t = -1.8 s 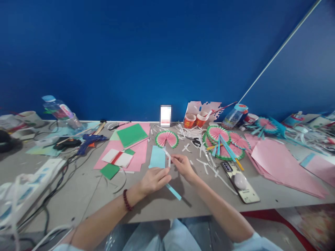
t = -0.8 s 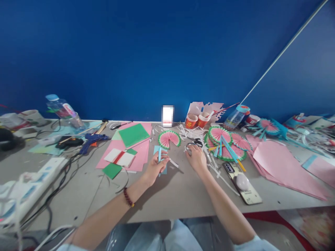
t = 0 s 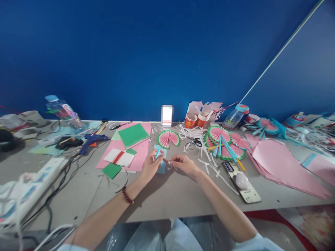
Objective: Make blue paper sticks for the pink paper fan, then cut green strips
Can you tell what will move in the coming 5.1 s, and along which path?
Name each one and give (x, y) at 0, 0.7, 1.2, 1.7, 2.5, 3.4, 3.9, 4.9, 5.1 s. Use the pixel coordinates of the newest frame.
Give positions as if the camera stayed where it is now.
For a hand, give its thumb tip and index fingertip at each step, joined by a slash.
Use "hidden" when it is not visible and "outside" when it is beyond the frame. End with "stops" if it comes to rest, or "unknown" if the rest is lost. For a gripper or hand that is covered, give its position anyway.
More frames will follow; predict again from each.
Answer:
blue paper stick: (158, 155) (165, 174) (170, 175) (173, 174) (167, 159) (167, 160) (168, 160) (164, 165) (164, 165)
short white tape piece: (167, 161) (173, 143) (174, 143) (177, 149) hidden hidden hidden hidden hidden
left hand: (164, 153)/(163, 153) (171, 161)/(175, 175) (173, 165)/(171, 169) (169, 160)/(165, 158) (168, 157)/(167, 160) (169, 160)/(169, 161) (169, 161)/(172, 161) stops
right hand: (170, 162)/(172, 164) (172, 160)/(175, 142) (172, 160)/(177, 142) (178, 152)/(178, 150) (169, 160)/(169, 161) (170, 160)/(169, 162) stops

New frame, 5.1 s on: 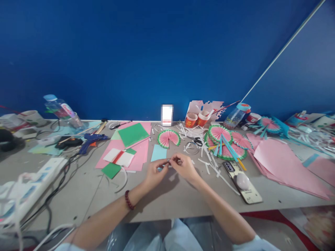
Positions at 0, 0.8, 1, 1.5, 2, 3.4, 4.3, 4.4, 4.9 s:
blue paper stick: (164, 165) (167, 160) (167, 160) (167, 160) (167, 161) (166, 161) (174, 168) stops
left hand: (170, 163)/(172, 161) (166, 157)/(170, 160) (166, 157)/(169, 161) (167, 157)/(169, 161) (167, 157)/(170, 161) (166, 156)/(165, 159) (164, 154)/(164, 161) (163, 154)/(164, 161) (167, 158)/(165, 164)
right hand: (171, 161)/(171, 163) (169, 161)/(168, 159) (170, 161)/(171, 153) (171, 160)/(171, 155) (171, 160)/(169, 158) (171, 159)/(170, 162) (169, 163)/(168, 169) (169, 164)/(167, 168) (168, 162)/(170, 159)

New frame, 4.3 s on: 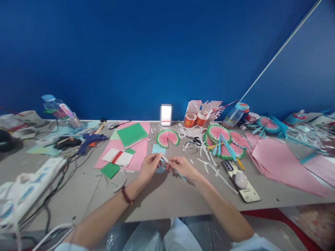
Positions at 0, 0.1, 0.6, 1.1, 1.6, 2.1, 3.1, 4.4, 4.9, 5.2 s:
blue paper stick: (173, 168) (173, 168) (172, 168) (170, 166) (170, 163) (166, 156) stops
left hand: (162, 154)/(163, 161) (162, 154)/(163, 160) (166, 157)/(163, 163) (158, 151)/(158, 160) (163, 157)/(164, 158) (165, 160)/(167, 159) (164, 160)/(165, 160) (163, 159)/(165, 158) (164, 160)/(165, 160) (162, 157)/(163, 156)
right hand: (167, 163)/(167, 168) (168, 163)/(166, 168) (167, 161)/(169, 158) (166, 162)/(166, 160) (168, 158)/(169, 159) (169, 161)/(167, 160) (169, 162)/(165, 163) (168, 160)/(165, 160) stops

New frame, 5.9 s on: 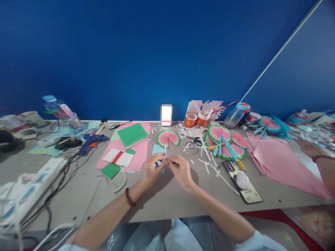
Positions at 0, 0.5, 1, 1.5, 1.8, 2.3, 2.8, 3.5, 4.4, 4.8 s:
blue paper stick: (166, 156) (167, 156) (166, 156) (166, 157) (168, 158) (167, 159) (168, 164) (167, 157) stops

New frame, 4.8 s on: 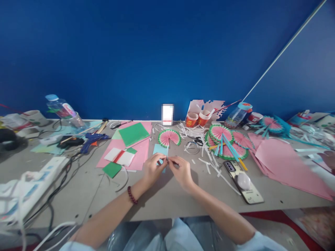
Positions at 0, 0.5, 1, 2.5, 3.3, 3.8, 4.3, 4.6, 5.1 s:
blue paper stick: (167, 155) (168, 155) (167, 155) (167, 154) (168, 155) (175, 156) (182, 152) (182, 151) (181, 148)
white tape backing strip: hidden hidden hidden hidden (164, 154) (155, 145) (165, 161) (165, 160) hidden
left hand: (166, 159)/(167, 160) (166, 160)/(168, 157) (166, 159)/(167, 159) (165, 159)/(168, 159) (159, 155)/(161, 155) (150, 147)/(150, 151) (166, 162)/(164, 165) (163, 159)/(168, 158) (167, 157)/(162, 165)
right hand: (170, 161)/(165, 161) (171, 160)/(166, 159) (170, 161)/(165, 159) (170, 161)/(164, 158) (170, 159)/(168, 158) (176, 154)/(174, 154) (181, 150)/(181, 147) stops

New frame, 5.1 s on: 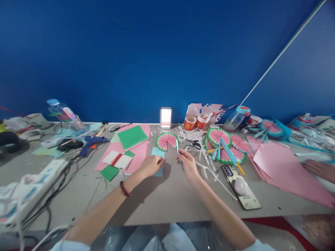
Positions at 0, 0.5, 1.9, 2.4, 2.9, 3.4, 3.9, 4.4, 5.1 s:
blue paper stick: (178, 151) (177, 149) (172, 157) (171, 156) (172, 155) (172, 160) stops
pink pleated paper fan with green rim: (167, 141) (167, 141) (161, 160) stops
left hand: (164, 161)/(160, 169) (173, 175)/(171, 179) (161, 157)/(161, 158) (162, 158)/(163, 158) (163, 157)/(162, 158) (164, 157)/(162, 159) (164, 157)/(163, 159) (164, 157)/(163, 158) (164, 159)/(162, 158)
right hand: (178, 154)/(178, 151) (178, 154)/(179, 149) (176, 158)/(175, 157) (174, 159)/(172, 155) (174, 157)/(173, 153) (176, 161)/(174, 161) (174, 163)/(172, 164) (174, 161)/(172, 162) (174, 160)/(171, 160)

